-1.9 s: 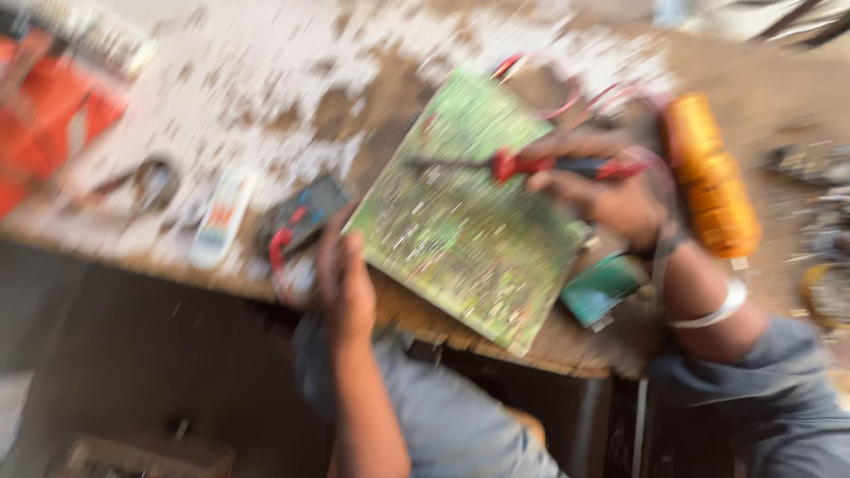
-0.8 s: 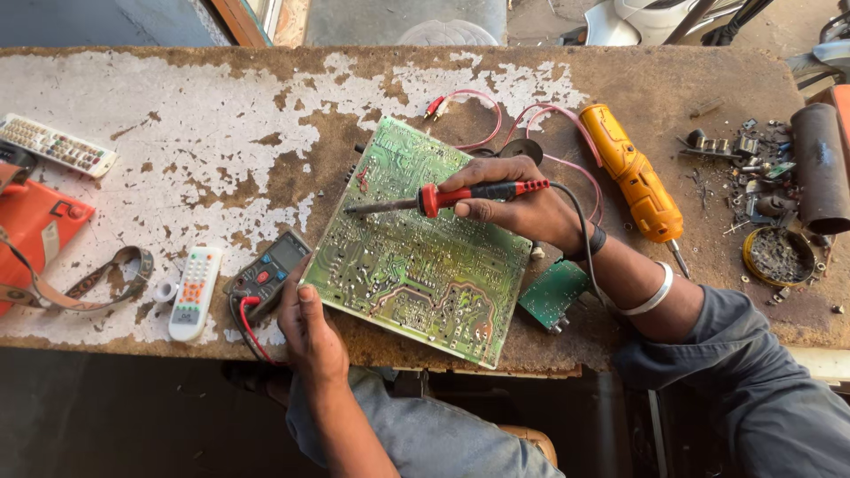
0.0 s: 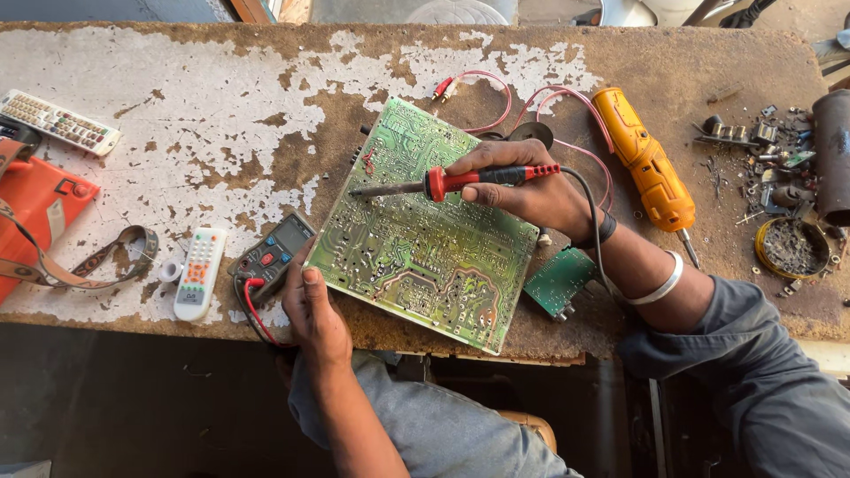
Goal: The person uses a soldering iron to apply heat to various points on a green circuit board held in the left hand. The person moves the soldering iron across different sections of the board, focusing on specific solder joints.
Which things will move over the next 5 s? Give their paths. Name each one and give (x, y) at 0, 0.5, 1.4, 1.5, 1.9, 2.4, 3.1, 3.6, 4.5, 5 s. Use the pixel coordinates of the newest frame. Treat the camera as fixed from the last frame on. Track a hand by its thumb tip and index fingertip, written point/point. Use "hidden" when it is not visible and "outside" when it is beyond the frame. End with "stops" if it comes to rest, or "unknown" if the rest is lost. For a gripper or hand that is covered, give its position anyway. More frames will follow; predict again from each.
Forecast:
red and black soldering iron: (452, 182) (455, 182) (455, 181) (455, 181) (455, 180) (457, 176) (438, 171) (441, 168) (470, 133) (445, 145)
large green circuit board: (425, 228) (425, 226) (426, 226) (424, 224) (426, 223) (426, 221) (402, 232) stops
right hand: (466, 201)/(452, 174) (466, 202)/(454, 176) (468, 198)/(453, 173) (468, 197)/(453, 173) (468, 196)/(455, 173) (470, 192)/(457, 169) (445, 181)/(441, 162) (447, 178)/(446, 161) (492, 134)/(494, 150) (452, 150)/(464, 161)

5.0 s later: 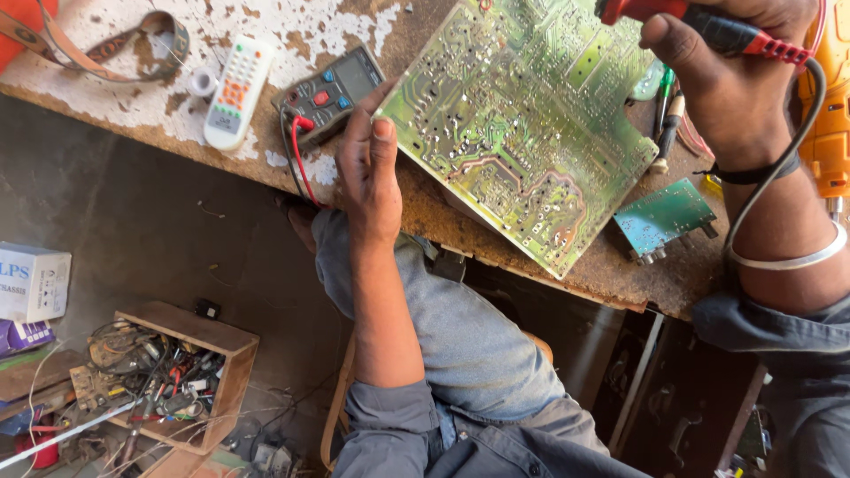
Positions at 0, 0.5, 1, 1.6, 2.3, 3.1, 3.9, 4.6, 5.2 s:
red and black soldering iron: (643, 7) outside outside outside outside (651, 0) outside outside outside
right hand: (657, 15)/(654, 40) (656, 13)/(654, 33) (655, 17)/outside (647, 15)/outside (649, 23)/outside (650, 20)/outside (649, 17)/outside (663, 18)/outside (658, 16)/outside

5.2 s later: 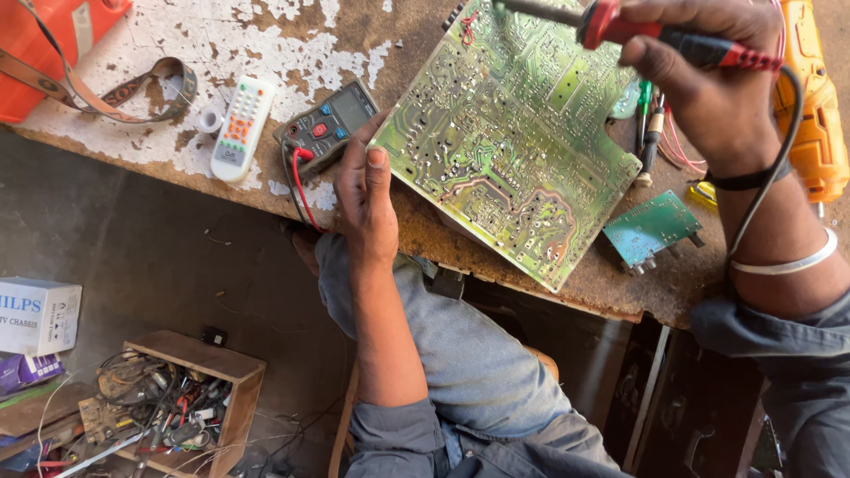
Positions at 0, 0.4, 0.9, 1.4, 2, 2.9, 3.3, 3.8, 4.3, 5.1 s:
red and black soldering iron: (623, 29) (616, 32) (619, 26) (613, 41) (616, 46) (619, 59) (613, 63) (618, 64) (611, 61) (610, 64)
left hand: (373, 150)/(393, 115) (372, 152)/(389, 115) (374, 154)/(393, 117) (373, 153)/(393, 117) (376, 154)/(395, 121) (368, 177)/(380, 137) (385, 169)/(381, 126) (443, 190)/(383, 120) (436, 182)/(381, 115) (430, 182)/(384, 117)
right hand: (621, 49)/(630, 29) (623, 48)/(625, 38) (624, 55)/(620, 50) (621, 64)/(616, 51) (622, 67)/(621, 51) (623, 84)/(622, 48) (620, 87)/(616, 55) (619, 81)/(619, 60) (608, 86)/(612, 59) (609, 83)/(614, 61)

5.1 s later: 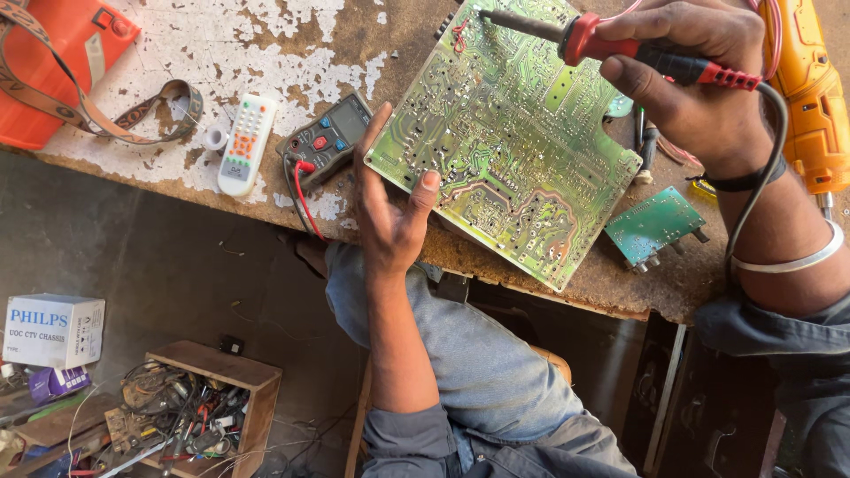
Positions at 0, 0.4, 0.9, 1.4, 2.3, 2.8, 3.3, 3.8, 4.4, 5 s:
right hand: (604, 64)/(609, 42) (617, 51)/(612, 34) (614, 59)/(607, 36) (607, 61)/(604, 35) (609, 63)/(608, 38) (604, 65)/(601, 39) stops

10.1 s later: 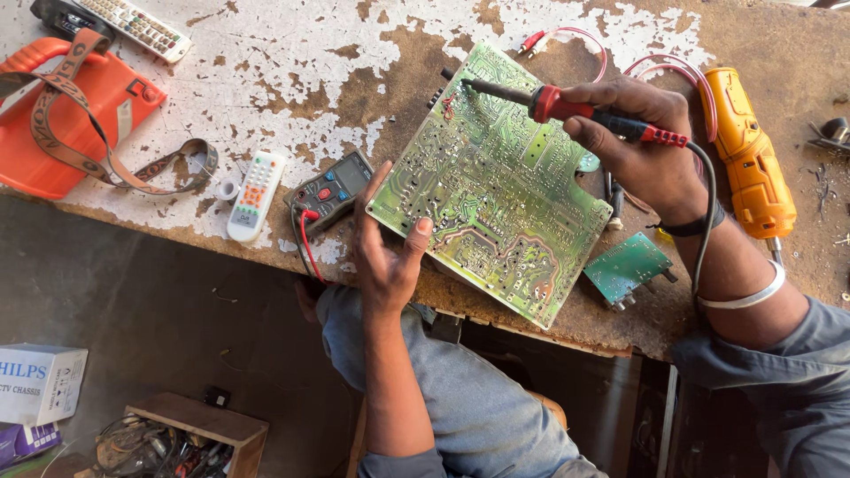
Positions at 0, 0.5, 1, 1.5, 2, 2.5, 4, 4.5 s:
right hand: (565, 130)/(566, 98) (566, 128)/(569, 102) (573, 125)/(575, 106) (569, 125)/(569, 104) (574, 128)/(574, 104) (568, 125)/(570, 101) (575, 133)/(565, 135) (575, 124)/(561, 130)

